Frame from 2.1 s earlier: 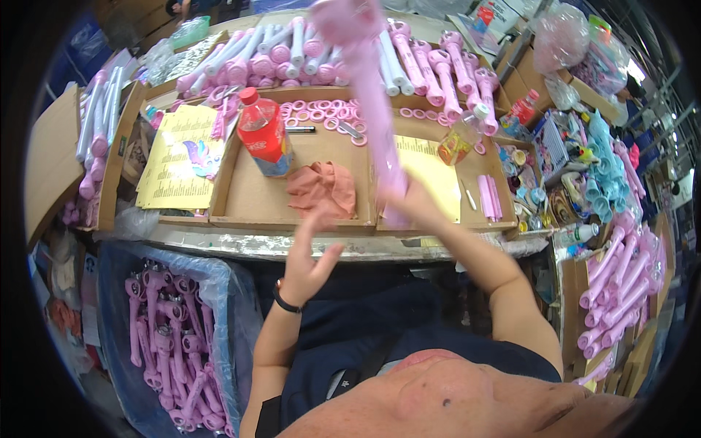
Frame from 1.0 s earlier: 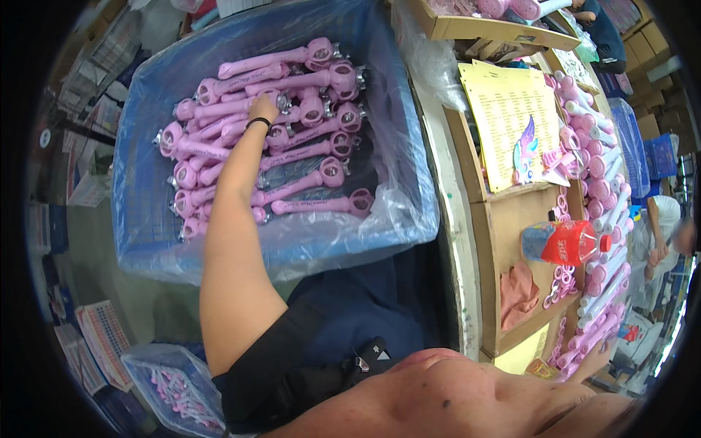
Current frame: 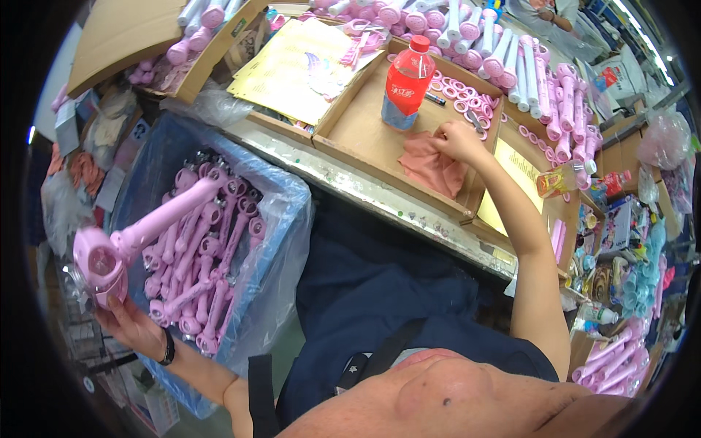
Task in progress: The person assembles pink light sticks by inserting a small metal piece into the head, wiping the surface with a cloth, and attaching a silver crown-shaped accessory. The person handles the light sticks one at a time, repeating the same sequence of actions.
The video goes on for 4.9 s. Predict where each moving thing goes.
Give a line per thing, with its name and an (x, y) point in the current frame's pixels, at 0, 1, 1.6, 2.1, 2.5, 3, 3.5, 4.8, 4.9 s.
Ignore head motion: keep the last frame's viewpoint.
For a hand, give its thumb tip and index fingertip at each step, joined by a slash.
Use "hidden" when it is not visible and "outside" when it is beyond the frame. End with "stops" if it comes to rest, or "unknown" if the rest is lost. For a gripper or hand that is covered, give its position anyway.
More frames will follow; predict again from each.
pink light stick with silver crown: (145, 230) (369, 226) (345, 215) (372, 240) (316, 218) (305, 207) (346, 200) (336, 194) (338, 194)
salmon wiping cloth: (432, 164) (400, 212) (378, 257) (376, 278) (405, 276) (390, 287) (404, 296) (396, 295) (395, 296)
left hand: (107, 298)/(94, 288) (331, 206)/(333, 185) (333, 214)/(305, 172) (301, 219)/(324, 173) (228, 203)/(244, 163) (261, 211)/(313, 176) (329, 172)/(340, 169) (349, 179)/(327, 165) (353, 182)/(330, 166)
right hand: (432, 145)/(439, 137) (358, 236)/(376, 190) (371, 267)/(379, 236) (387, 254)/(350, 249) (400, 288)/(395, 266) (386, 272)/(390, 245) (421, 259)/(377, 288) (392, 256)/(367, 266) (393, 259)/(367, 267)

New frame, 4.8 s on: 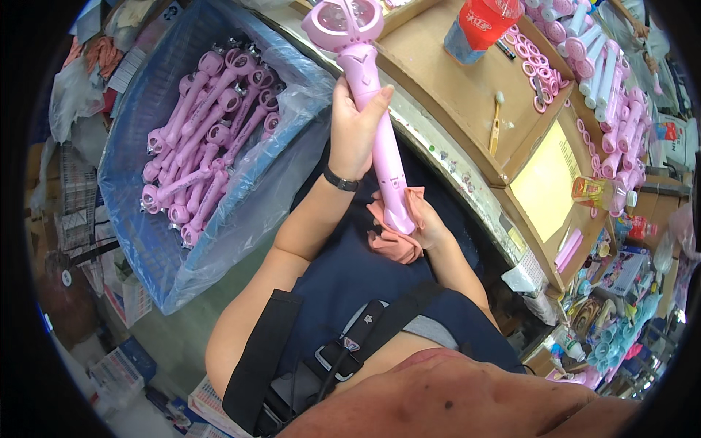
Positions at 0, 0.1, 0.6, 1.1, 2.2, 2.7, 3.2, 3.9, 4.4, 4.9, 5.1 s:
pink light stick with silver crown: (369, 104) (371, 104) (376, 92) (330, 102) (357, 131) (403, 162) (410, 164) (404, 182) (410, 181) (409, 185) (413, 176)
salmon wiping cloth: (396, 235) (396, 236) (397, 230) (398, 235) (439, 179) (479, 71) (449, 97) (465, 104) (480, 113) (448, 137) (487, 114)
left hand: (390, 91)/(369, 70) (393, 94)/(372, 71) (400, 113)/(376, 78) (297, 63)/(342, 52) (333, 84)/(387, 99) (422, 161)/(422, 142) (433, 176)/(417, 137) (392, 123)/(456, 165) (437, 170)/(433, 137) (422, 141)/(451, 155) (441, 183)/(434, 126)
right hand: (408, 192)/(377, 193) (408, 195)/(376, 195) (407, 203)/(378, 194) (398, 247)/(406, 198) (456, 186)/(458, 180) (468, 119)/(469, 124) (437, 121)/(436, 114) (487, 140)/(497, 89) (485, 131)/(509, 99) (443, 179)/(467, 141) (497, 143)/(493, 107)

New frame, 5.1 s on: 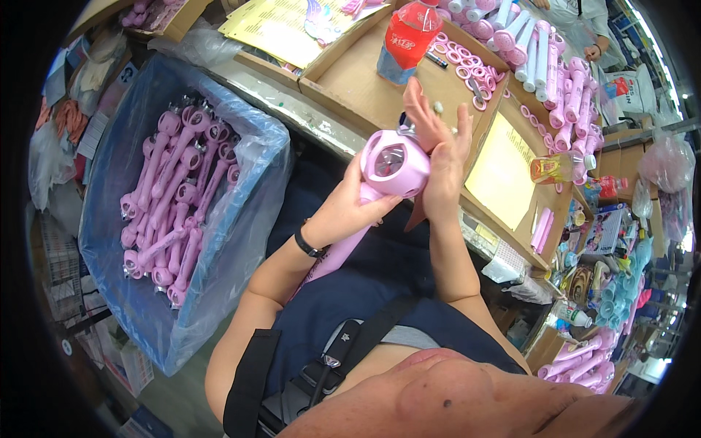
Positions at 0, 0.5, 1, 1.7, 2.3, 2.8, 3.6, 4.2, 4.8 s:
pink light stick with silver crown: (368, 199) (370, 202) (368, 204) (377, 185) (348, 187) (360, 212) stops
salmon wiping cloth: (425, 126) (417, 133) (445, 161) (414, 122) (457, 127) stops
thin metal blade: hidden hidden hidden hidden hidden hidden (468, 243) (424, 145) (428, 133)
left hand: (395, 200)/(379, 150) (394, 212)/(377, 144) (391, 206)/(383, 147) (387, 205)/(353, 141) (377, 167)/(374, 128) (385, 156)/(391, 143) (384, 160)/(389, 145) (380, 164)/(381, 145) (383, 166)/(377, 148)
right hand: (436, 150)/(427, 119) (423, 163)/(430, 139) (420, 179)/(427, 179) (414, 153)/(417, 148) (504, 129)/(511, 121) (471, 250)/(482, 236) (477, 250)/(480, 244) (437, 153)/(450, 147) (438, 146)/(449, 143)

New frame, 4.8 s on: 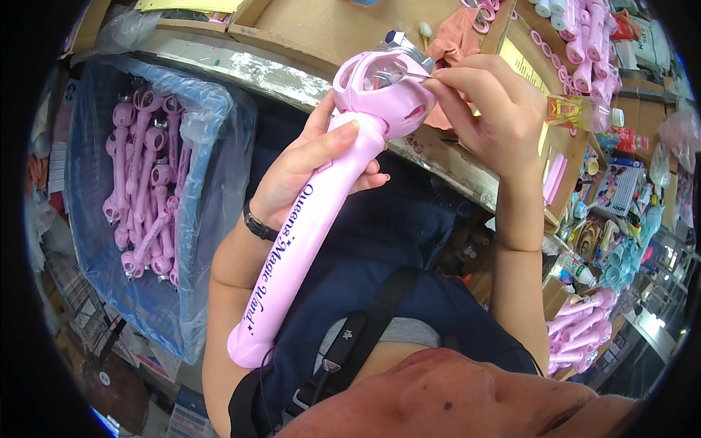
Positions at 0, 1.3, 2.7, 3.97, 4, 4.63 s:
pink light stick with silver crown: (328, 188) (321, 179) (304, 97) (319, 91) (319, 91) (277, 131)
left hand: (347, 129)/(345, 93) (326, 115)/(361, 105) (256, 86)/(300, 43) (273, 49)/(241, 35) (274, 50)/(241, 35) (197, 111)/(263, 48)
right hand: (427, 93)/(443, 89) (474, 171)/(482, 171) (341, 202)/(357, 170) (369, 186)/(384, 149) (369, 187)/(383, 149) (336, 234)/(331, 200)

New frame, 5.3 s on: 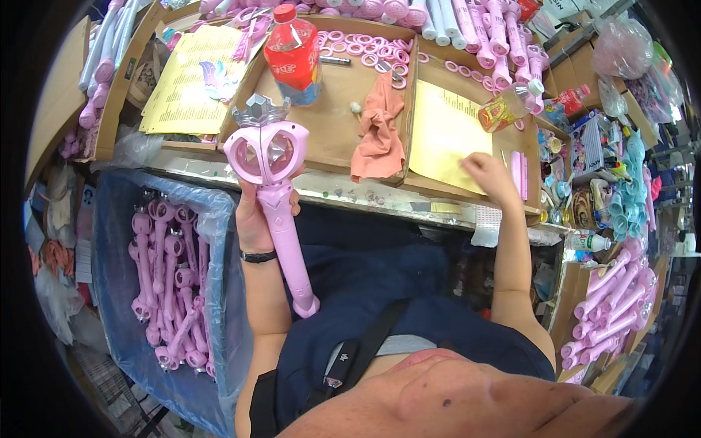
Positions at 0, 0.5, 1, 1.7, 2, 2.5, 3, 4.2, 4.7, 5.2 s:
pink light stick with silver crown: (276, 206) (292, 206) (290, 210) (288, 209) (288, 209) (295, 203) (294, 195) (260, 183) (280, 175) (289, 174)
small white-handled tool: (504, 160) (494, 144) (324, 191) (327, 189) (335, 186) (346, 198) (344, 205) (334, 249) (345, 251) (347, 255)
left hand: (233, 180)/(274, 154) (259, 166)/(294, 150) (267, 175)/(293, 168) (292, 184)/(282, 171) (303, 192)/(276, 171) (316, 199)/(280, 164) (319, 211)/(271, 172) (220, 192)/(256, 146) (257, 186)/(280, 154) (304, 191)/(304, 170)
right hand: (466, 166)/(470, 171) (487, 158)/(489, 151) (348, 196)/(343, 188) (347, 192)/(348, 183) (352, 187)/(355, 183) (346, 199)/(351, 192) (347, 206)/(349, 197) (322, 264)/(339, 241) (326, 267)/(345, 247) (328, 266)/(347, 246)

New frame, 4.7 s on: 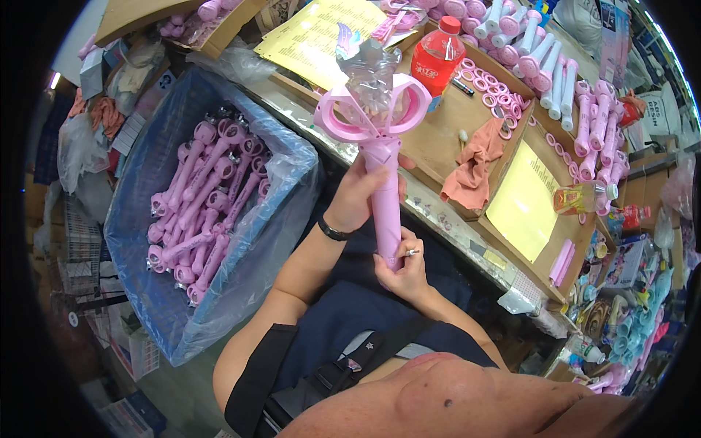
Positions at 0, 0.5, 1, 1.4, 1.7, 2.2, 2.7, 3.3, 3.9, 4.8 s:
pink light stick with silver crown: (381, 159) (387, 162) (384, 167) (385, 169) (378, 171) (375, 172) (365, 193) (355, 197) (349, 201) (349, 199)
small white-handled tool: (412, 253) (412, 257) (410, 265) (412, 267) (423, 259) (416, 254) (544, 226) (562, 241) stops
clear bottle with yellow label: (580, 198) (580, 198) (580, 198) (580, 198) (580, 198) (580, 198) (580, 198) (580, 198) (587, 208) (534, 145)
yellow sticker sheet: (525, 199) (525, 199) (525, 199) (525, 199) (525, 199) (525, 199) (525, 199) (523, 204) (534, 216) (534, 216)
left hand: (366, 157)/(394, 141) (400, 183)/(405, 166) (359, 160)/(403, 142) (363, 164)/(400, 146) (320, 138)/(343, 109) (353, 140)/(321, 114) (303, 157)/(370, 137) (293, 156)/(348, 140) (288, 159)/(342, 146) (287, 161)/(338, 144)
right hand: (372, 259)/(399, 250) (373, 260)/(400, 251) (374, 266)/(400, 258) (377, 267)/(402, 258) (389, 271)/(414, 256) (397, 261)/(416, 243) (504, 231)/(496, 231) (513, 231)/(537, 204) (586, 199)/(608, 210) (532, 186)/(540, 169)

